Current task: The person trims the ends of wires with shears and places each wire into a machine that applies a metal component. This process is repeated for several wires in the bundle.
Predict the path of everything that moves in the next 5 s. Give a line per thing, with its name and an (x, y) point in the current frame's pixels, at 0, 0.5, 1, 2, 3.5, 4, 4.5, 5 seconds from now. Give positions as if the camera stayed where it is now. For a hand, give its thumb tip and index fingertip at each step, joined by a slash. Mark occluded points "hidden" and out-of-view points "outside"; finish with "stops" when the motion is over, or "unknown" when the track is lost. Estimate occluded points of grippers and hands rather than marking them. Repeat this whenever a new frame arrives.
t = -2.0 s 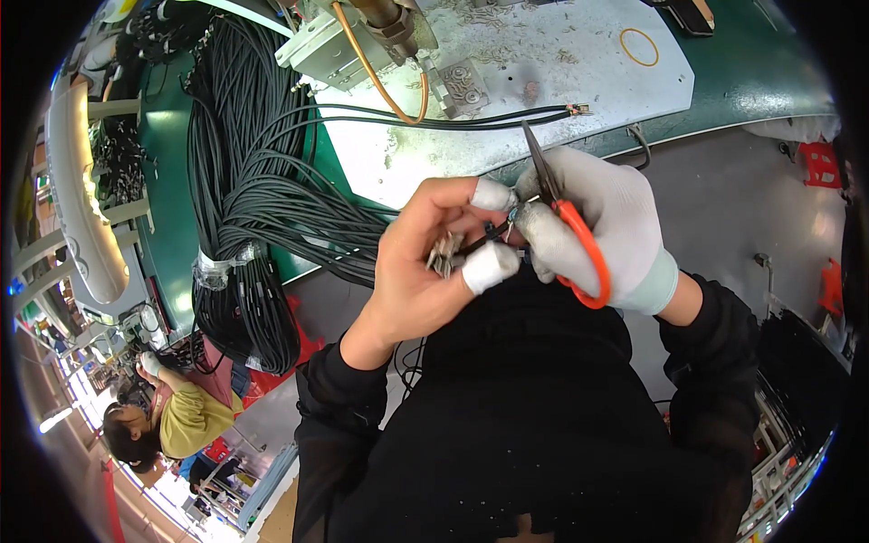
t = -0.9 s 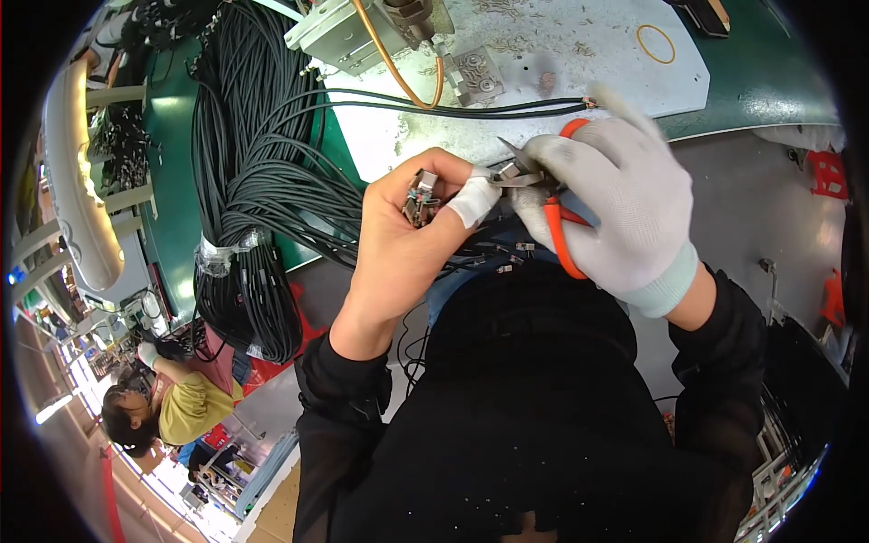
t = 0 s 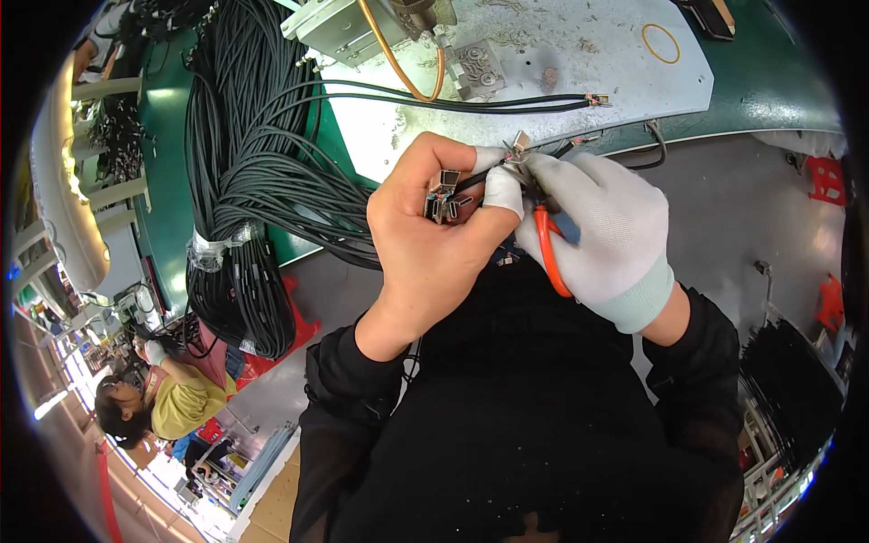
orange-handled shears: (540, 214) (540, 128) (508, 48) (504, 51) (574, 200) (558, 216) (560, 236) (538, 209)
bunch of black cables with metal connectors: (445, 204) (376, 127) (365, 81) (374, 85) (482, 228) (451, 216) (439, 234) (422, 185)
black cable with metal connector: (502, 157) (445, 106) (432, 71) (434, 71) (522, 134) stops
black cable with metal connector: hidden hidden hidden hidden hidden (504, 207) (503, 223) (484, 161)
left hand: (509, 182)/(484, 173) (430, 114)/(422, 111) (423, 82)/(422, 66) (424, 82)/(414, 66) (508, 237)/(493, 209) (492, 236)/(483, 194) (493, 248)/(490, 225) (485, 180)/(465, 167)
right hand: (530, 198)/(542, 181) (503, 126)/(515, 149) (462, 45)/(491, 81) (459, 62)/(474, 76) (538, 208)/(543, 202) (531, 210)/(540, 195) (526, 251)/(532, 236) (542, 197)/(547, 172)

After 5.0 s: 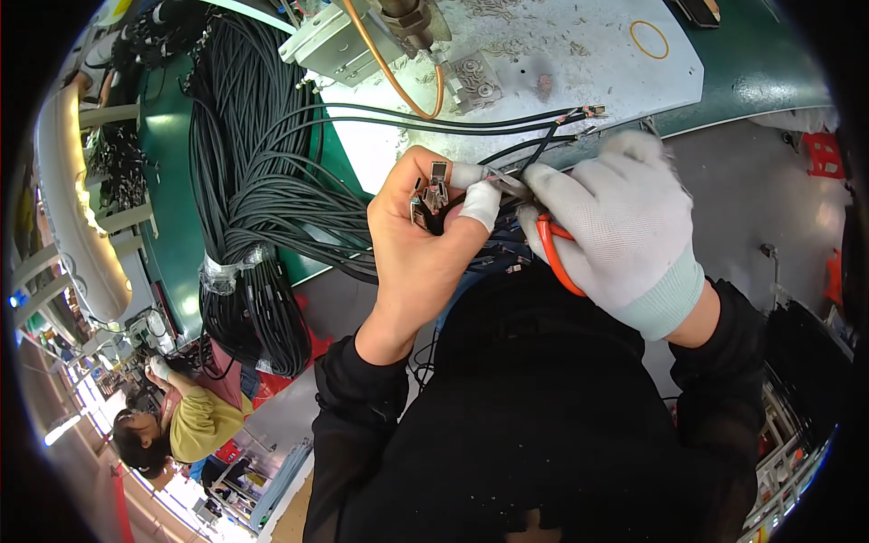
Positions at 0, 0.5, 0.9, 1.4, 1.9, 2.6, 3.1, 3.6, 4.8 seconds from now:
orange-handled shears: (543, 220) (544, 245) (537, 233) (570, 134) (499, 60) (496, 67) (507, 74) (605, 158) (529, 242)
bunch of black cables with metal connectors: (430, 204) (440, 221) (445, 214) (372, 147) (366, 103) (383, 131) (379, 117) (399, 208) (417, 239)
black cable with metal connector: (489, 176) (496, 186) (503, 183) (439, 121) (434, 83) (437, 88) (441, 87) (514, 124) (519, 120)
left hand: (490, 195)/(471, 184) (493, 210)/(468, 194) (496, 205)/(476, 193) (426, 138)/(422, 127) (421, 96)/(412, 82) (428, 120)/(420, 109) (404, 120)/(416, 112) (429, 194)/(441, 180) (480, 223)/(449, 213)
right hand: (546, 208)/(550, 183) (522, 249)/(529, 226) (525, 226)/(527, 206) (526, 144)/(543, 155) (452, 67)/(483, 92) (452, 74)/(476, 98) (471, 81)/(496, 106) (557, 171)/(575, 157) (546, 220)/(535, 189)

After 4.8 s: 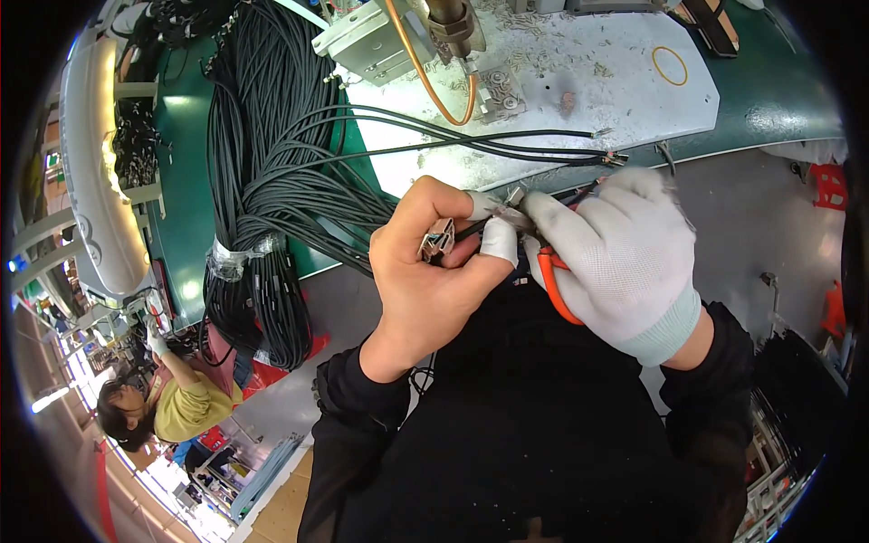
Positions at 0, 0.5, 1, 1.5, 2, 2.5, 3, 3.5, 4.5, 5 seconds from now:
orange-handled shears: (546, 254) (553, 267) (557, 256) (549, 99) (530, 79) (528, 79) (527, 86) (658, 190) (601, 238) (636, 242)
bunch of black cables with metal connectors: (437, 242) (436, 247) (436, 216) (404, 112) (397, 97) (407, 128) (405, 109) (349, 188) (530, 261) (393, 202)
black cable with metal connector: (497, 209) (503, 211) (513, 209) (468, 98) (466, 85) (469, 89) (469, 86) (578, 212) hidden hidden
left hand: (499, 231)/(471, 219) (497, 231)/(475, 218) (500, 215)/(484, 207) (448, 108)/(446, 100) (452, 101)/(449, 90) (452, 118)/(449, 102) (441, 115)/(446, 109) (388, 176)/(415, 163) (523, 258)/(531, 219) (430, 212)/(428, 191)
right hand: (563, 234)/(556, 203) (537, 268)/(536, 239) (533, 268)/(530, 240) (524, 97)/(535, 94) (510, 110)/(488, 80) (509, 109)/(497, 98) (504, 105)/(510, 102) (634, 162)/(620, 164) (568, 250)/(572, 259) (621, 210)/(629, 196)

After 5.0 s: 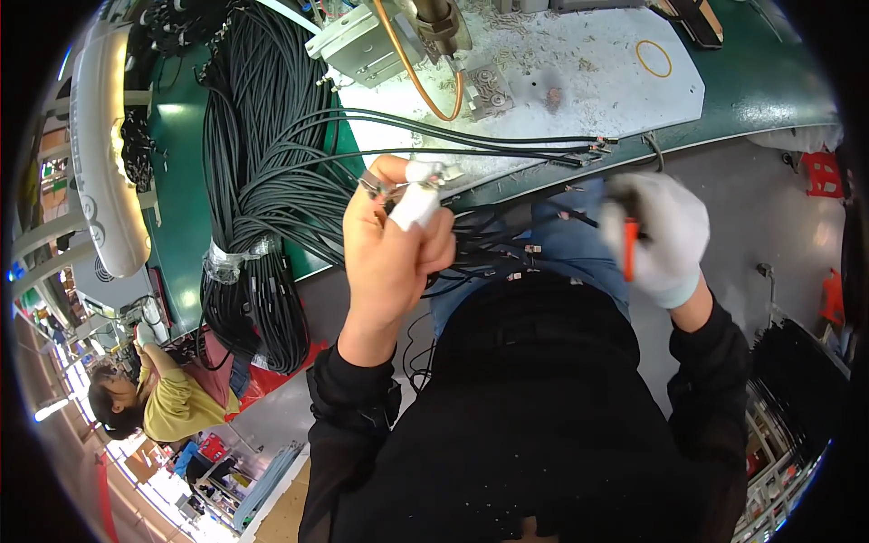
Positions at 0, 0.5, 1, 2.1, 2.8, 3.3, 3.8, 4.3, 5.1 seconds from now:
orange-handled shears: (630, 231) (730, 228) (535, 243) (538, 214) (521, 73) (514, 78) (516, 73) (616, 136) (583, 191)
bunch of black cables with metal connectors: (387, 194) (422, 210) (429, 239) (430, 179) (391, 90) (398, 92) (398, 92) (407, 177) (463, 222)
black cable with metal connector: (434, 179) (490, 190) (487, 201) (492, 163) (455, 78) (456, 85) (456, 82) (558, 112) (568, 109)
left hand: (424, 204)/(422, 183) (476, 199)/(467, 196) (477, 209)/(461, 197) (475, 177)/(468, 165) (438, 90)/(435, 95) (447, 93)/(444, 90) (443, 99)/(441, 88) (417, 176)/(433, 155) (492, 224)/(484, 197)
right hand: (614, 200)/(621, 185) (731, 211)/(724, 185) (509, 253)/(513, 231) (507, 217)/(512, 225) (479, 67)/(498, 89) (497, 119)/(483, 101) (482, 94)/(480, 92) (593, 141)/(614, 128) (544, 193)/(547, 208)

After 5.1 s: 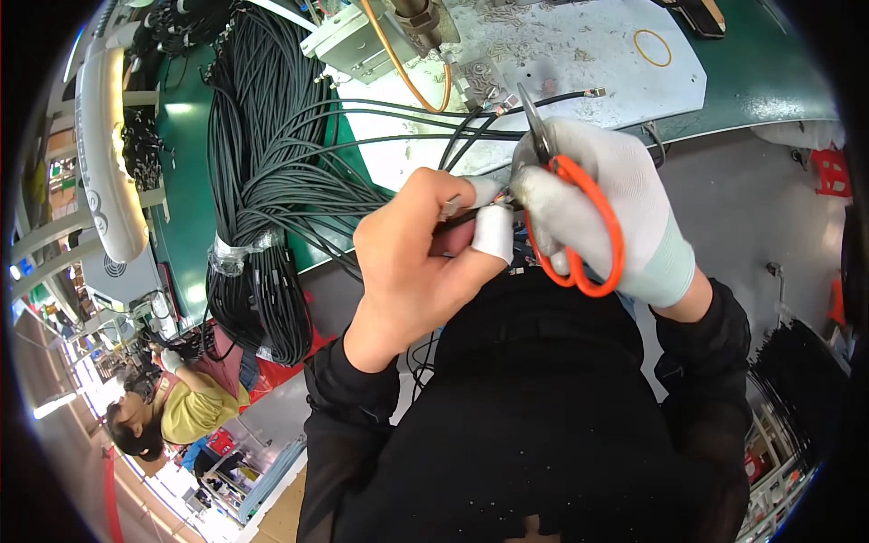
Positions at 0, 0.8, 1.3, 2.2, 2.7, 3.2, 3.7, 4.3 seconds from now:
orange-handled shears: (568, 179) (535, 226) (532, 219) (511, 52) (508, 48) (509, 54) (505, 59) (507, 68)
bunch of black cables with metal connectors: (451, 214) (427, 215) (427, 177) (389, 81) (395, 84) (394, 89) (388, 93) (393, 102)
black cable with metal connector: (500, 201) (468, 173) (484, 161) (451, 58) (453, 56) (448, 58) (449, 66) (451, 70)
left hand: (481, 216)/(469, 188) (471, 196)/(453, 179) (481, 179)/(468, 164) (437, 83)/(430, 92) (436, 88)/(434, 90) (435, 92)/(433, 90) (431, 85)/(429, 82) (438, 96)/(435, 83)
right hand: (526, 182)/(533, 198) (507, 231)/(511, 223) (499, 228)/(494, 235) (467, 50)/(498, 73) (468, 60)/(491, 81) (461, 77)/(486, 75) (463, 53)/(486, 78) (466, 83)/(478, 97)

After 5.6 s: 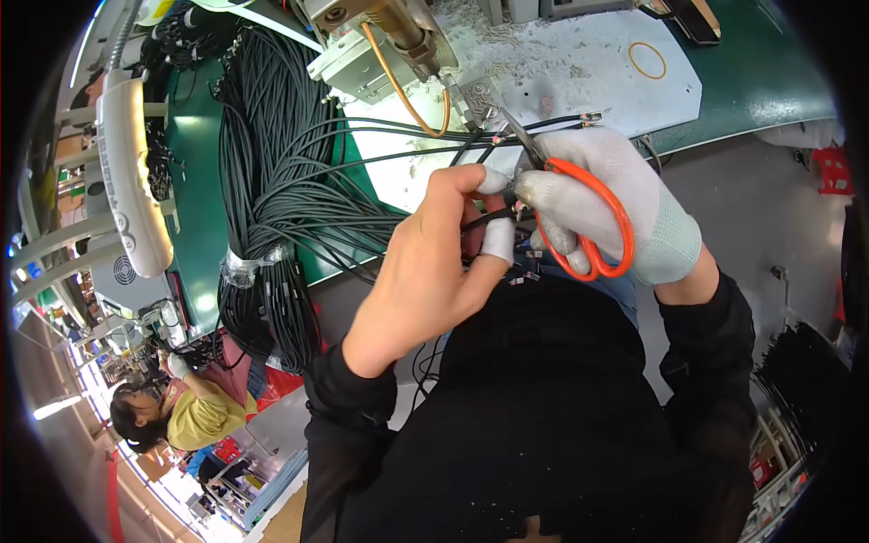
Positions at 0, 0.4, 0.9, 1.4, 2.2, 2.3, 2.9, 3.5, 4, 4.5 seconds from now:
orange-handled shears: (563, 179) (561, 206) (539, 250) (524, 235) (514, 92) (504, 83) (502, 81) (496, 80) (528, 114) (483, 250)
bunch of black cables with metal connectors: (475, 220) (447, 233) (459, 244) (455, 221) (412, 127) (406, 118) (403, 110) (409, 128) (423, 169) (449, 250)
left hand: (508, 232)/(494, 210) (492, 222)/(463, 218) (484, 222)/(481, 206) (490, 204)/(472, 192) (435, 110)/(436, 110) (436, 107)/(434, 108) (441, 110)/(439, 95) (434, 113)/(429, 109) (419, 140)/(443, 129) (430, 189)/(481, 165)
right hand: (532, 192)/(547, 213) (528, 175)/(537, 157) (518, 261)/(533, 246) (528, 212)/(528, 195) (478, 90)/(500, 112) (468, 84)/(490, 113) (457, 82)/(486, 108) (453, 83)/(489, 109) (494, 114)/(514, 147) (470, 249)/(486, 223)

